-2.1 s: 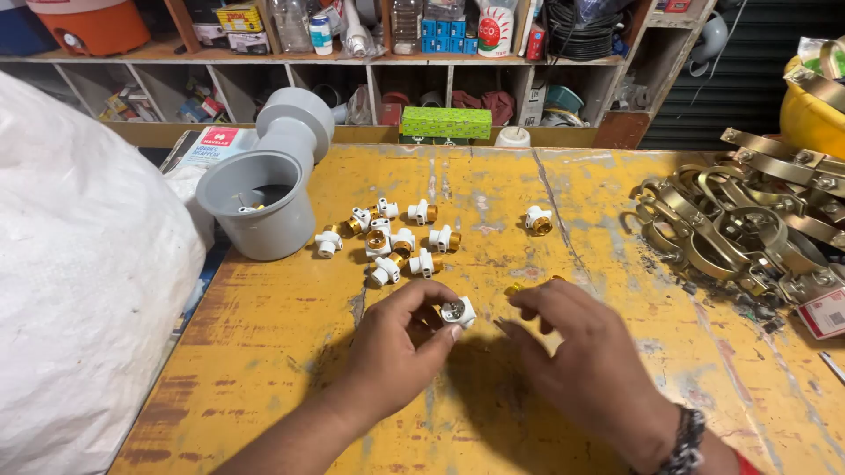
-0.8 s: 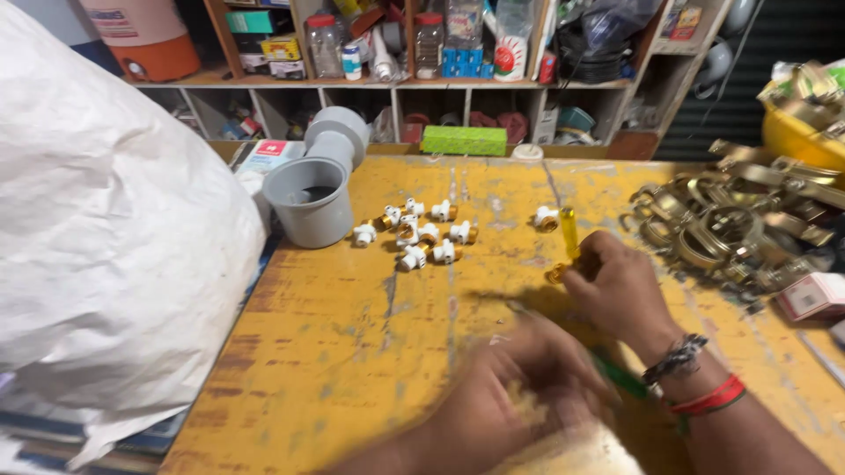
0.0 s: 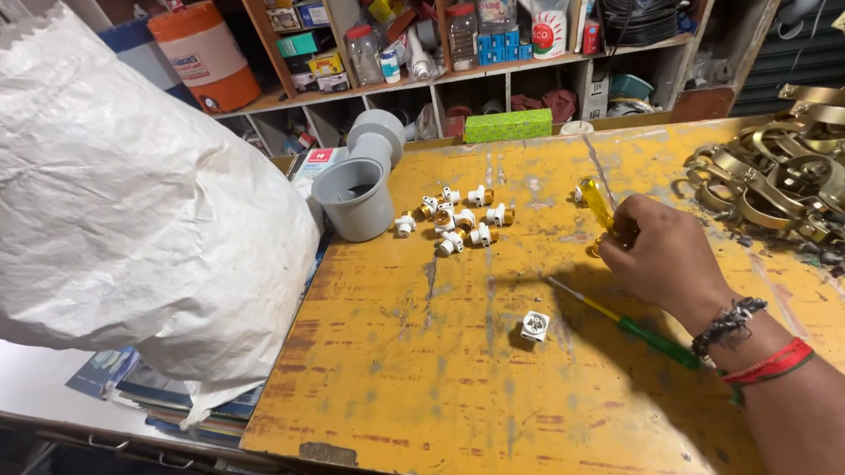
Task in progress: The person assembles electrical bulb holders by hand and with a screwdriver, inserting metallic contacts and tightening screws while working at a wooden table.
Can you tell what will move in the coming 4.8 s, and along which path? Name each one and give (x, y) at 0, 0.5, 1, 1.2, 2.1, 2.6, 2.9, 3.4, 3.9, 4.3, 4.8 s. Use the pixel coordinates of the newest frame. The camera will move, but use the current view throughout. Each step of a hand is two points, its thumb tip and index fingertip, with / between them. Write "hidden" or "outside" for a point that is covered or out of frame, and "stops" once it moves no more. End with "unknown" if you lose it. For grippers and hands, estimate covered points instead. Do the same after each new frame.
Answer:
yellow-handled screwdriver: (605, 216) (608, 211) (611, 210) (612, 209) (610, 211) (619, 208) (659, 226) (611, 248) (616, 302) (627, 319) (621, 329)
left hand: (526, 472)/(528, 448) outside/(571, 460) outside outside outside outside (580, 384)/(563, 343) (535, 359)/(535, 316) (530, 352)/(509, 319) (526, 356)/(527, 307) (535, 350)/(528, 312)
right hand: (605, 242)/(621, 233) (612, 232)/(631, 227) (613, 240)/(631, 230) (615, 238)/(631, 227) (611, 239)/(630, 229) (618, 234)/(635, 223) (616, 231)/(623, 224) (571, 260)/(577, 255) (566, 317)/(580, 314) (573, 330)/(585, 323) (572, 337)/(571, 333)

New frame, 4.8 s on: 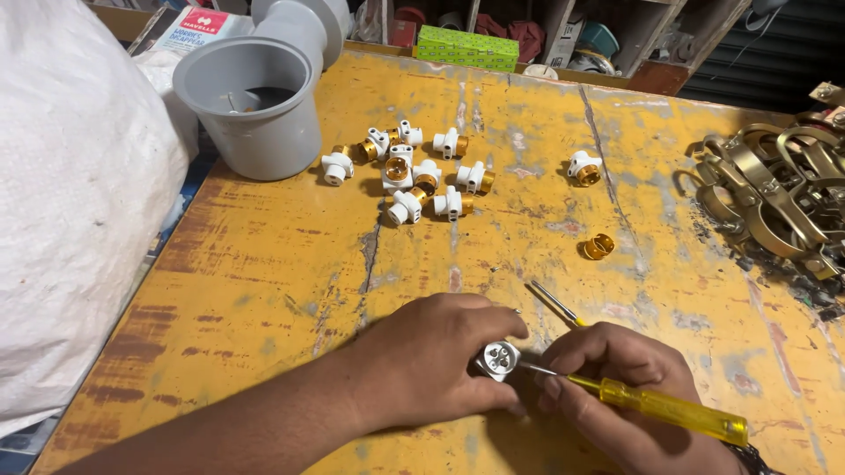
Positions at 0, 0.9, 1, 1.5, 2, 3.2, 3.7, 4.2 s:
yellow-handled screwdriver: (636, 400) (626, 390) (625, 389) (625, 389) (626, 389) (610, 380) stops
left hand: (513, 411)/(505, 345) (499, 401)/(472, 359) (497, 400)/(472, 360) (495, 397)/(473, 359) (501, 394)/(473, 357) (495, 394)/(481, 357) (494, 393)/(477, 357) (490, 389)/(477, 355)
right hand: (560, 391)/(559, 385) (552, 384)/(551, 373) (552, 383)/(550, 372) (550, 383)/(548, 375) (548, 384)/(546, 377) (532, 373)/(534, 368) stops

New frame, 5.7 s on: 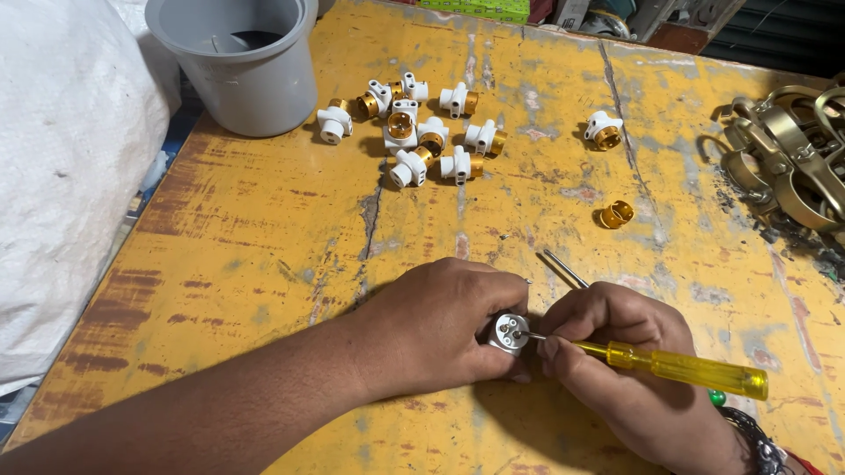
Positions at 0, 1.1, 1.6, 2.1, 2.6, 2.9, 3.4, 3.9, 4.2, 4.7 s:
white bulb holder body: (510, 331) (509, 334) (508, 334) (508, 336) (509, 345) (502, 348) (501, 350) (501, 347) stops
brass collar ring: (615, 215) (615, 215) (615, 215) (615, 215) (615, 215) (615, 215) (640, 230) (524, 343) (512, 341) (516, 342)
yellow-handled screwdriver: (647, 360) (633, 355) (631, 358) (629, 364) (622, 234) (590, 272) (561, 268) stops
left hand: (514, 366)/(494, 333) (501, 364)/(498, 328) (500, 362)/(497, 328) (504, 367)/(491, 329) (525, 408)/(499, 330) (519, 414)/(493, 330) (503, 397)/(502, 333) (506, 401)/(491, 329) (495, 382)/(486, 328) (498, 375)/(491, 325)
right hand: (560, 352)/(563, 348) (550, 344)/(552, 340) (549, 346)/(550, 342) (543, 348)/(547, 346) (668, 286)/(666, 267) (659, 283)/(651, 272) (636, 244)/(640, 215) (529, 370)/(530, 328) (524, 366)/(516, 325) (529, 368)/(518, 334)

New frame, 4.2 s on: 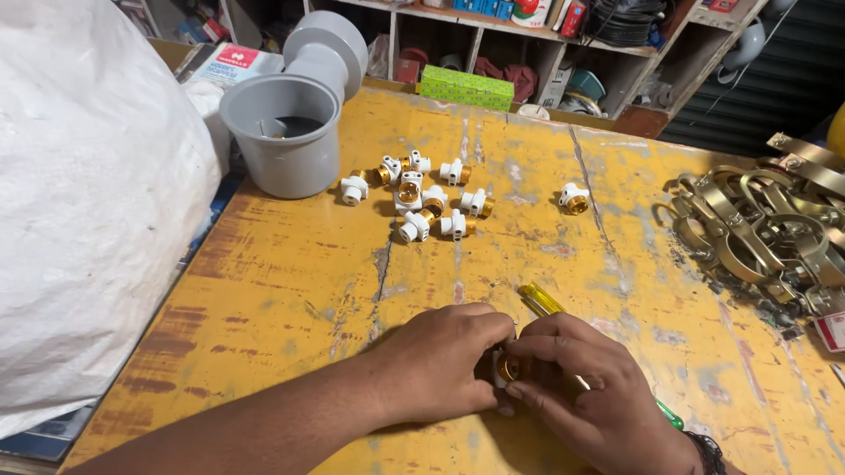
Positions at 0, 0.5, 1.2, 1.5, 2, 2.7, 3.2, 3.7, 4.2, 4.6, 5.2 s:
white bulb holder body: (499, 368) (504, 366) (503, 365) (503, 364) (504, 366) (507, 364) (505, 360) (522, 351) (543, 326) (545, 328) (526, 332)
brass collar ring: (511, 367) (515, 366) (514, 370) (516, 370) (517, 370) (519, 369) (516, 363) (521, 364) (540, 344) (542, 344) (525, 322)
left hand: (498, 403)/(489, 356) (501, 396)/(493, 352) (499, 389)/(491, 350) (504, 393)/(490, 352) (509, 397)/(488, 355) (512, 401)/(490, 358) (507, 394)/(491, 354) (512, 379)/(507, 344) (529, 358)/(534, 319) (533, 356)/(540, 325) (528, 352)/(541, 302)
right hand: (522, 387)/(514, 351) (527, 388)/(516, 358) (525, 395)/(522, 360) (521, 395)/(523, 360) (521, 395)/(526, 362) (523, 393)/(529, 365) (520, 391)/(525, 360) (537, 388)/(532, 341) (553, 365)/(544, 318) (557, 362)/(545, 321) (573, 339)/(563, 310)

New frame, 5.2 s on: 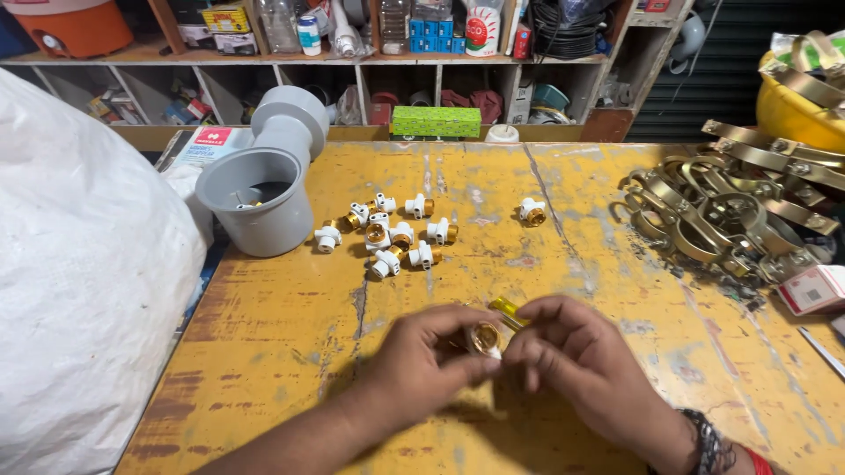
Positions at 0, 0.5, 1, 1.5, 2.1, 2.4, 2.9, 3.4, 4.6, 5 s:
white bulb holder body: (486, 346) (416, 289) (460, 344) (459, 358) (463, 362) stops
brass collar ring: (485, 336) (418, 283) (454, 333) (460, 349) stops
green-handled screwdriver with yellow shaft: (582, 369) (582, 369) (582, 369) (582, 369) (661, 418) (701, 443) outside outside outside outside
left hand: (490, 364)/(499, 316) (436, 296)/(438, 270) (474, 365)/(464, 309) (485, 368)/(479, 331) (490, 363)/(488, 358) (454, 385)/(449, 368) (396, 427)/(403, 405) (404, 435)/(415, 422) (410, 441)/(423, 433) (414, 444)/(425, 419)
right hand: (532, 345)/(522, 319) (544, 345)/(541, 335) (543, 362)/(549, 349) (552, 349)/(567, 348) (595, 319)/(602, 323) (612, 352)/(617, 357) outside outside outside outside

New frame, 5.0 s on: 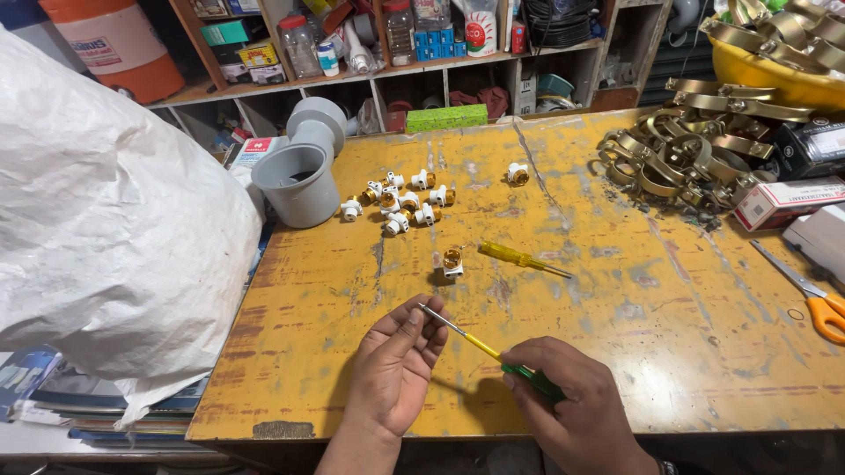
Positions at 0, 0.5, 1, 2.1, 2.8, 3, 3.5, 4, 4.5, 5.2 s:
white bulb holder body: (453, 269) (450, 268) (429, 251) (436, 262) stops
brass collar ring: (452, 257) (450, 258) (438, 259) (441, 271) (447, 274) (447, 275) (447, 274) stops
green-handled screwdriver with yellow shaft: (496, 355) (534, 323) (525, 327) (508, 328) (502, 322) (501, 321) (500, 321) (499, 323) (499, 320) (494, 307)
left hand: (414, 316)/(422, 302) (449, 281)/(427, 247) (447, 272)/(429, 247) (454, 288)/(456, 253) (453, 289)/(458, 255) (453, 288)/(459, 256) (451, 288)/(459, 256) (449, 285)/(455, 251) (450, 284)/(454, 252) (447, 278)/(452, 246)
right hand: (513, 381)/(509, 362) (543, 348)/(544, 327) (535, 354)/(537, 332) (520, 347)/(517, 329) (513, 339)/(509, 325) (513, 338)/(508, 324) (511, 335)/(508, 322) (502, 334)/(515, 327) (499, 328)/(515, 327) (504, 308)/(510, 311)

